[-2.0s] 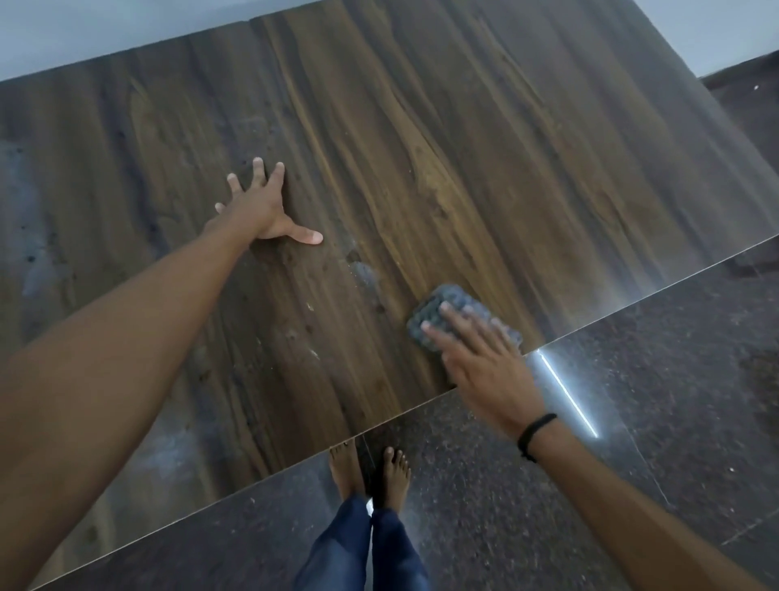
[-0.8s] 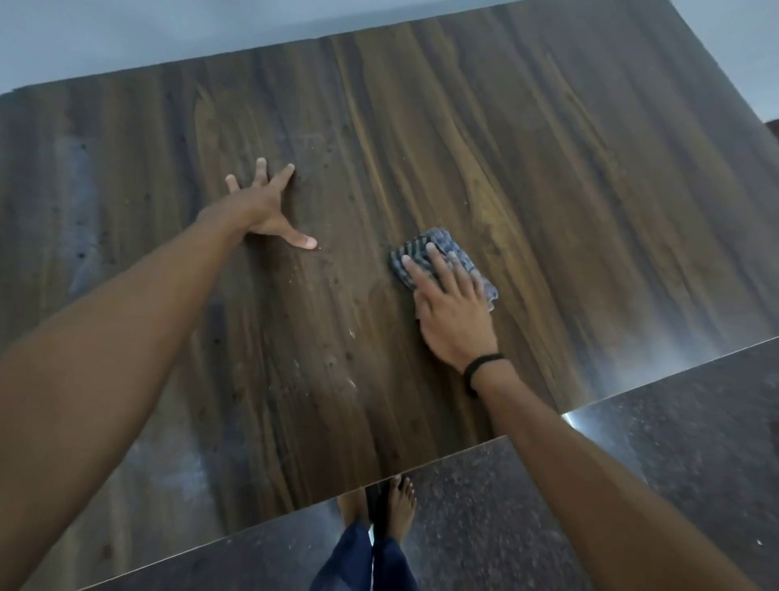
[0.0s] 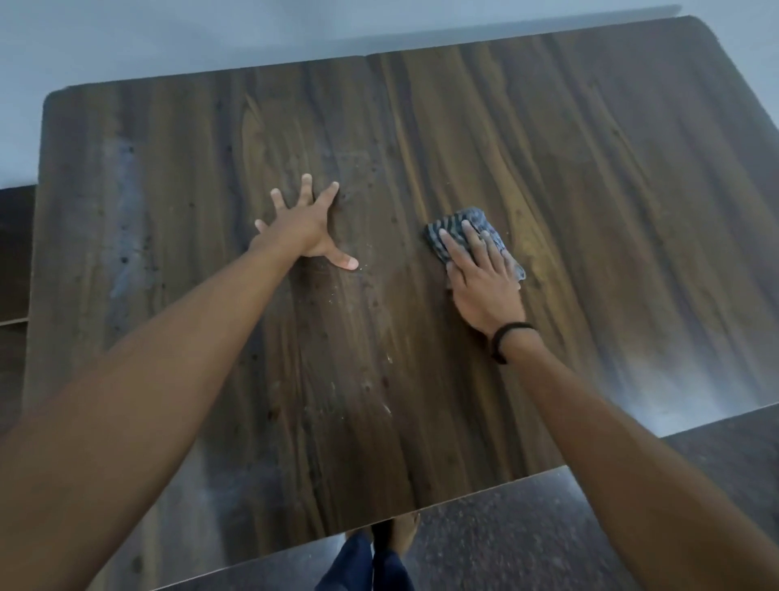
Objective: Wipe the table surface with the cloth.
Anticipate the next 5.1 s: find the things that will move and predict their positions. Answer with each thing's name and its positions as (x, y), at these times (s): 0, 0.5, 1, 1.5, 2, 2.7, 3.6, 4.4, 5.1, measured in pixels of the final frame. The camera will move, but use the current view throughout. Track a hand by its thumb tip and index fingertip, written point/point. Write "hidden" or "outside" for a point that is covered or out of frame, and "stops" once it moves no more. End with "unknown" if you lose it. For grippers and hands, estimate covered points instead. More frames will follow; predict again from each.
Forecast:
blue-grey checkered cloth: (475, 250) (464, 238) (453, 208) (431, 214) (420, 189) (413, 155) (393, 133) (367, 92) (360, 77)
left hand: (358, 275)/(336, 186) (359, 274)/(337, 187) (359, 272)/(336, 185) (358, 239)/(332, 155) (347, 218)/(320, 137) (339, 221)/(315, 137) (338, 212)/(314, 133) (331, 169)/(300, 95) (332, 169)/(301, 95)
right hand: (452, 267)/(445, 236) (442, 254)/(439, 221) (430, 225)/(424, 210) (400, 223)/(390, 197) (388, 189)/(389, 176) (402, 155)/(400, 126) (377, 137)/(372, 107) (359, 94)/(352, 67) (349, 76)/(344, 52)

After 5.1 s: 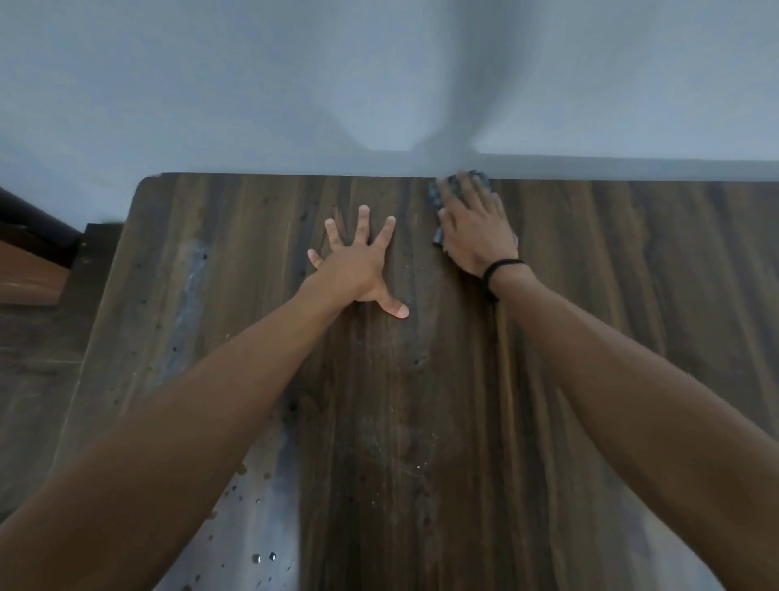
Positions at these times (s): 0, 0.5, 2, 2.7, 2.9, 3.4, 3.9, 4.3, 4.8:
blue-grey checkered cloth: (465, 206) (448, 204) (414, 215) (432, 258) (459, 206) (452, 236) (447, 315) (469, 347) (468, 400)
left hand: (409, 318)/(393, 219) (407, 318)/(392, 218) (353, 315)/(352, 216) (354, 314)/(353, 216) (354, 312)/(353, 214) (353, 312)/(352, 216) (352, 311)/(351, 216) (362, 359)/(358, 258) (367, 400)/(359, 290)
right hand: (452, 206)/(452, 174) (437, 202)/(435, 171) (399, 217)/(392, 186) (415, 267)/(413, 230) (435, 207)/(444, 173) (430, 238)/(435, 204) (432, 318)/(436, 279) (446, 350)/(456, 308) (446, 403)/(457, 358)

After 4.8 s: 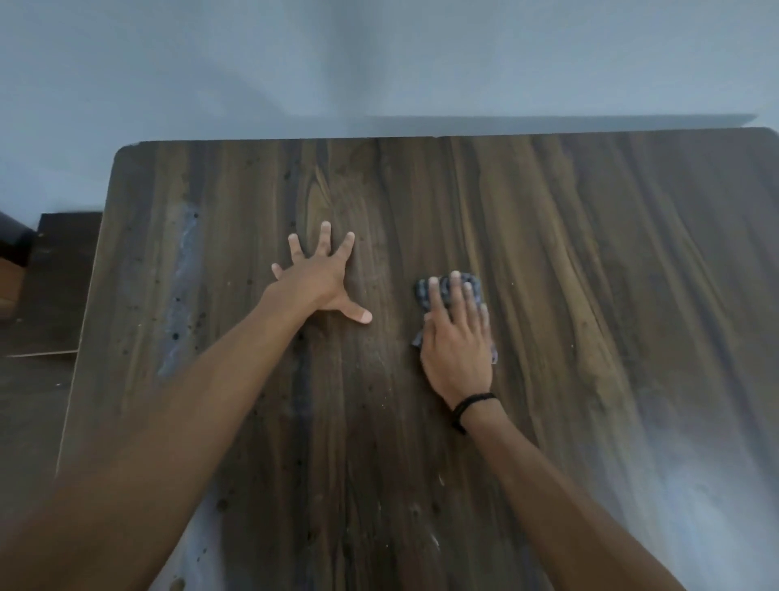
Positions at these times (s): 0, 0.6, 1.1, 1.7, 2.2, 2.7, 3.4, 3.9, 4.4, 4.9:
blue-grey checkered cloth: (453, 313) (429, 365) (441, 410) (468, 442) (461, 488) (468, 510) (508, 587) (471, 590) (435, 578) (412, 497)
left hand: (367, 324)/(348, 234) (372, 365)/(350, 268) (370, 370)/(350, 270) (375, 405)/(355, 298) (381, 457)/(356, 342) (390, 485)/(372, 367) (382, 543)/(378, 411) (380, 545)/(376, 412) (346, 496)/(330, 378) (338, 469)/(321, 356)
right hand: (435, 317)/(440, 281) (410, 374)/(408, 334) (424, 423)/(418, 379) (450, 457)/(446, 410) (445, 506)/(437, 458) (441, 521)/(442, 472) outside/(498, 539) outside/(452, 544) outside/(403, 545) (392, 518)/(376, 470)

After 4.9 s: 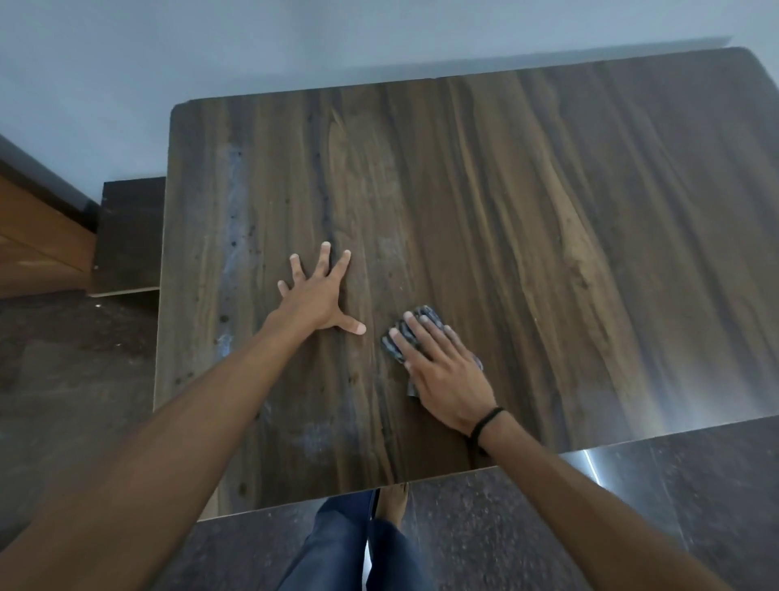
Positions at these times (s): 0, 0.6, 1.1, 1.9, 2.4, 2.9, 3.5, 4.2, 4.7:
blue-grey checkered cloth: (426, 347) (424, 257) (406, 233) (405, 173) (392, 140) (382, 120) (381, 94) (363, 105) (381, 135)
left hand: (367, 334)/(347, 252) (363, 333)/(343, 251) (346, 285)/(328, 205) (332, 222)/(323, 148) (331, 198)/(317, 130) (329, 196)/(315, 128) (327, 196)/(315, 125) (328, 196)/(316, 124) (334, 196)/(322, 123)
right hand: (411, 363)/(397, 329) (411, 264)/(407, 232) (396, 239)/(389, 210) (391, 175)/(393, 150) (378, 144)/(378, 119) (369, 123)/(366, 99) (364, 91)/(367, 69) (350, 107)/(346, 85) (368, 140)/(367, 116)

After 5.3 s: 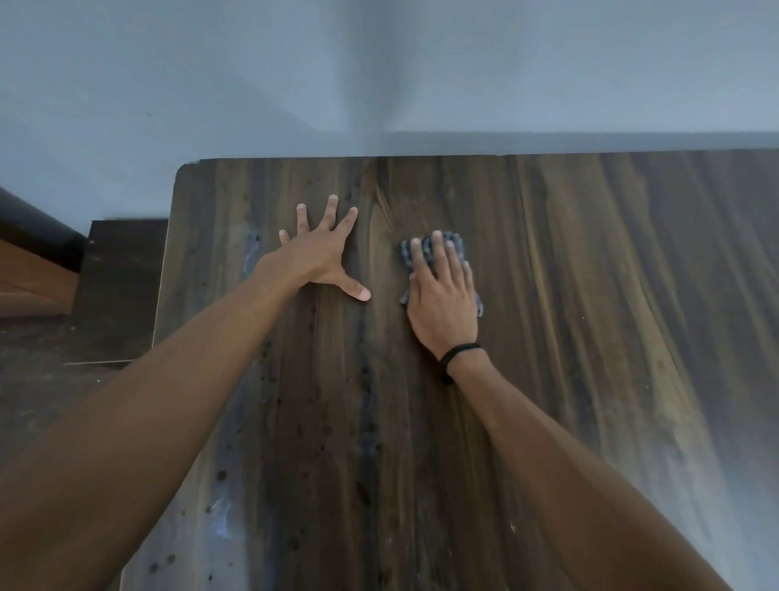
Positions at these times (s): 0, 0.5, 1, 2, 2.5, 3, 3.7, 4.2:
blue-grey checkered cloth: (437, 271) (432, 184) (410, 220) (435, 332) (442, 380) (438, 422) (422, 475) (460, 475)
left hand: (366, 303)/(352, 210) (357, 306)/(346, 209) (358, 304)/(345, 207) (351, 346)/(339, 245) (346, 400)/(334, 289) (348, 421)/(337, 307) (349, 448)/(334, 332) (347, 448)/(333, 331)
right hand: (416, 276)/(421, 241) (408, 183)/(418, 150) (398, 226)/(399, 191) (417, 342)/(416, 303) (423, 391)/(422, 349) (422, 432)/(419, 388) (398, 493)/(397, 440) (438, 484)/(443, 435)

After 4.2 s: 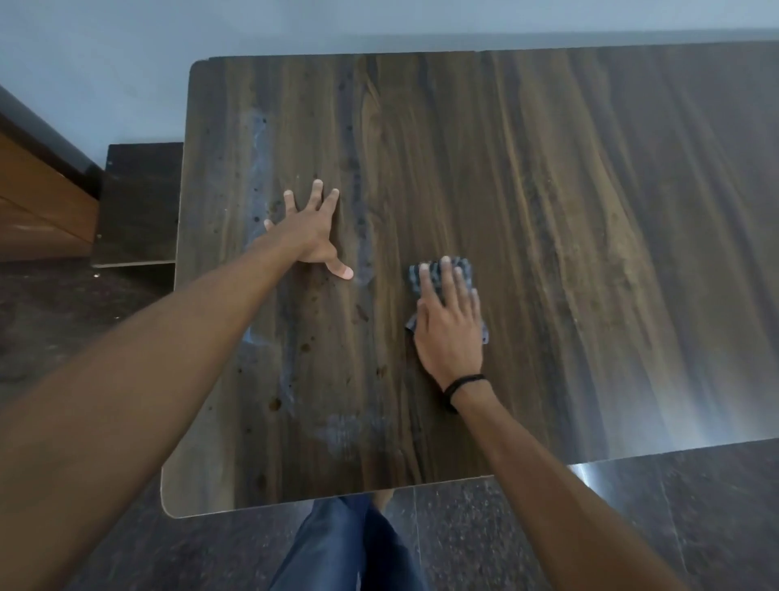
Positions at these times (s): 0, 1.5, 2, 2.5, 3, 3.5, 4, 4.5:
blue-grey checkered cloth: (444, 299) (447, 397) (447, 433) (424, 454) (402, 429) (423, 370) (394, 325) (372, 288)
left hand: (350, 282)/(334, 193) (357, 360)/(341, 260) (358, 383)/(339, 284) (359, 382)/(339, 283) (355, 380)/(338, 282) (318, 359)/(304, 258) (313, 356)/(299, 258) (322, 331)/(303, 237)
right hand: (426, 305)/(430, 269) (433, 407)/(428, 368) (434, 447)/(425, 407) (409, 474)/(396, 433) (385, 443)/(380, 398) (404, 377)/(406, 338) (382, 335)/(375, 297) (357, 302)/(348, 269)

